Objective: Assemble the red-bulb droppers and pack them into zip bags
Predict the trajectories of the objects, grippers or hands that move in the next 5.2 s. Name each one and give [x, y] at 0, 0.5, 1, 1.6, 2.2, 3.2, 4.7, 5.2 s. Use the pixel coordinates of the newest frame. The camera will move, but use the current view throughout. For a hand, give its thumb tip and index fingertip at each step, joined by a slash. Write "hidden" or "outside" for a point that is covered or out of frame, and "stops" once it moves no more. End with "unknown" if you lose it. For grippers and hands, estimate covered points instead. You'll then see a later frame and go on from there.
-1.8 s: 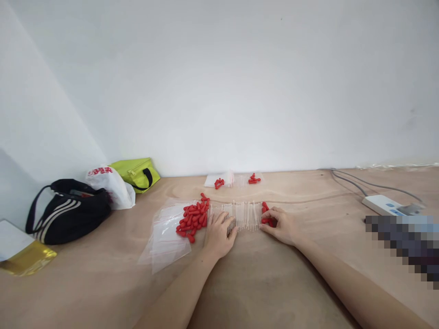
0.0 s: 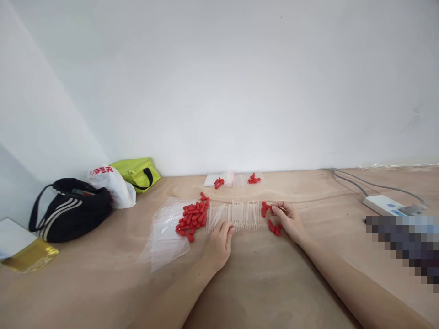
red rubber bulb: [272, 211] [251, 226] [250, 232] [252, 236] [251, 240] [276, 191] [278, 204] [278, 204]
clear glass dropper tube: [233, 224] [238, 230] [239, 232] [241, 236] [241, 240] [272, 212] hidden hidden
left hand: [231, 228]/[235, 229] [235, 232]/[242, 230] [235, 234]/[245, 231] [237, 238]/[247, 237] [240, 241]/[248, 241] [234, 229]/[235, 225] [227, 215]/[223, 216] [226, 214]/[227, 217]
right hand: [272, 206]/[270, 208] [253, 230]/[246, 228] [250, 236]/[244, 232] [252, 237]/[246, 239] [249, 242]/[246, 243] [272, 198]/[267, 196] [272, 222]/[275, 228] [280, 216]/[277, 212]

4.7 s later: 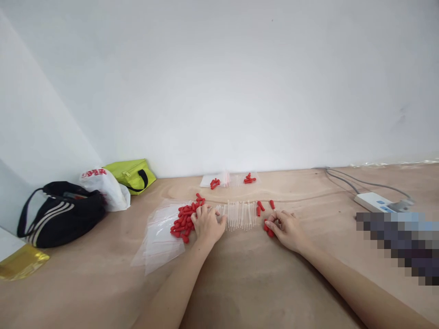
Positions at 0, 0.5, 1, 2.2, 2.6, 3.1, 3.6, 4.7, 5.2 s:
red rubber bulb: [276, 222] [274, 223] [250, 233] [250, 240] [251, 242] [251, 243] [251, 236] [265, 203] [264, 204]
red rubber bulb: [268, 230] [268, 230] [268, 230] [268, 230] [268, 230] [268, 230] [268, 230] [268, 230] [257, 226]
clear glass dropper tube: hidden [224, 214] [236, 231] [240, 240] [240, 242] [241, 243] [241, 237] [271, 218] hidden
left hand: [223, 215]/[219, 217] [222, 215]/[223, 217] [229, 236]/[237, 234] [235, 241]/[241, 244] [238, 242]/[243, 247] [239, 242]/[243, 249] [240, 240]/[244, 241] [237, 241]/[240, 236] [233, 237]/[233, 238]
right hand: [267, 222]/[270, 227] [275, 215]/[272, 211] [248, 236]/[245, 236] [248, 242]/[244, 245] [247, 244]/[245, 246] [247, 245]/[245, 247] [247, 241]/[242, 240] [267, 201]/[268, 200] [253, 228]/[263, 230]

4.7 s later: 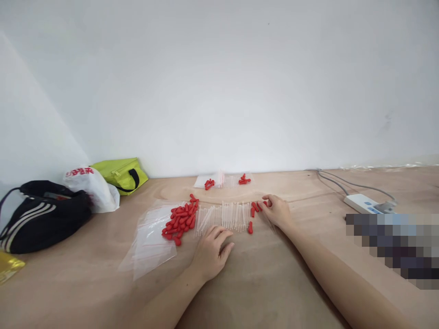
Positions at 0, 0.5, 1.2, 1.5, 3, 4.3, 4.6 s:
red rubber bulb: [250, 228] [251, 227] [262, 216] [265, 216] [249, 242] [247, 249] [244, 230]
left hand: [231, 243]/[234, 238] [227, 239]/[227, 241] [247, 206]/[240, 205] [245, 208]/[238, 206] [229, 243]/[236, 245] [232, 249]/[238, 252] [233, 246]/[236, 242]
right hand: [261, 202]/[263, 202] [247, 230]/[257, 231] [261, 218]/[261, 221] [261, 217]/[262, 220] [247, 245]/[241, 245] [243, 252]/[241, 253] [241, 235]/[243, 226]

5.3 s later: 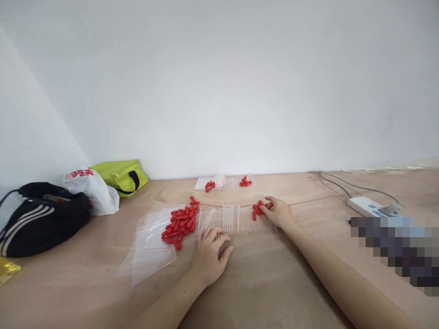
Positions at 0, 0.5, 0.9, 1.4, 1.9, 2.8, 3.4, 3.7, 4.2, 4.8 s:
red rubber bulb: [254, 215] [256, 213] [261, 234] [259, 232] [253, 242] [254, 240] [252, 238] [252, 240] [253, 247] [249, 250]
clear glass dropper tube: hidden hidden hidden [240, 216] [213, 309] [229, 240] [237, 238] [239, 242] [240, 247] [238, 251]
left hand: [228, 247]/[231, 243] [231, 237]/[232, 234] [240, 219]/[238, 219] [236, 218]/[236, 220] [231, 267]/[233, 257] [225, 240]/[228, 243] [232, 239]/[237, 242] [234, 242]/[239, 244] [234, 247]/[241, 251] [235, 250]/[242, 253]
right hand: [263, 205]/[264, 199] [254, 215]/[255, 212] [261, 237]/[255, 236] [259, 234]/[251, 228] [253, 244]/[246, 242] [252, 242]/[246, 241] [252, 242]/[245, 241] [249, 242]/[245, 243] [250, 250]/[247, 252] [246, 251]/[242, 253]

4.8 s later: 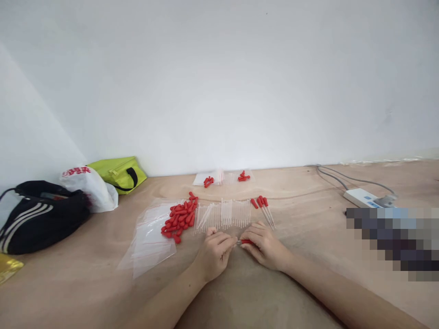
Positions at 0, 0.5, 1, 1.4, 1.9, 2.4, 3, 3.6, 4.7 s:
red rubber bulb: [246, 242] [269, 194] [267, 199] hidden hidden hidden hidden hidden hidden
red rubber bulb: [254, 203] [254, 203] [254, 203] [255, 203] [248, 205] [246, 237] [250, 230] [248, 239] [246, 246]
clear glass dropper tube: [236, 243] [258, 212] [272, 216] hidden hidden hidden hidden hidden hidden
left hand: [233, 242]/[240, 245] [231, 238]/[235, 223] [232, 241]/[237, 235] [227, 235]/[229, 233] [224, 216]/[219, 215] [223, 212]/[220, 215] [225, 244]/[225, 250] [231, 239]/[229, 243] [235, 245]/[238, 250]
right hand: [243, 244]/[240, 245] [264, 196]/[261, 189] [259, 199]/[262, 191] [254, 203]/[256, 204] [251, 206]/[251, 210] [244, 240]/[241, 236] [256, 234]/[256, 234] [249, 240]/[243, 240] [245, 249]/[241, 249]

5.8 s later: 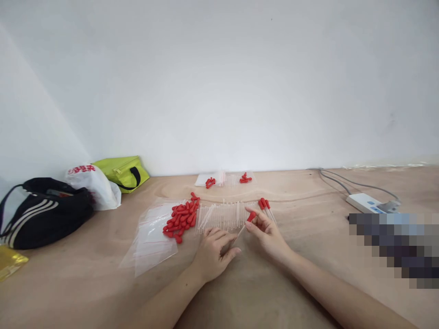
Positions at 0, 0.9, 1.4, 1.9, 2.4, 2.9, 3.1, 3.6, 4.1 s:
red rubber bulb: hidden hidden hidden [190, 212] [231, 235] [229, 238] [231, 242] [230, 243] [233, 249]
clear glass dropper tube: [241, 232] [279, 218] stops
clear glass dropper tube: hidden hidden hidden [256, 212] [250, 229] [244, 238] [244, 241] [244, 242] [245, 246]
left hand: [240, 249]/[239, 241] [234, 249]/[237, 244] [194, 214]/[190, 217] [194, 212]/[193, 216] [228, 237]/[234, 234] [231, 239]/[234, 242] [232, 241]/[235, 246] [233, 242]/[234, 248] [233, 246]/[234, 254]
right hand: [248, 221]/[246, 209] [275, 203]/[277, 199] [258, 212]/[262, 218] [260, 211]/[260, 215] [261, 235]/[252, 231] [255, 241]/[247, 242] stops

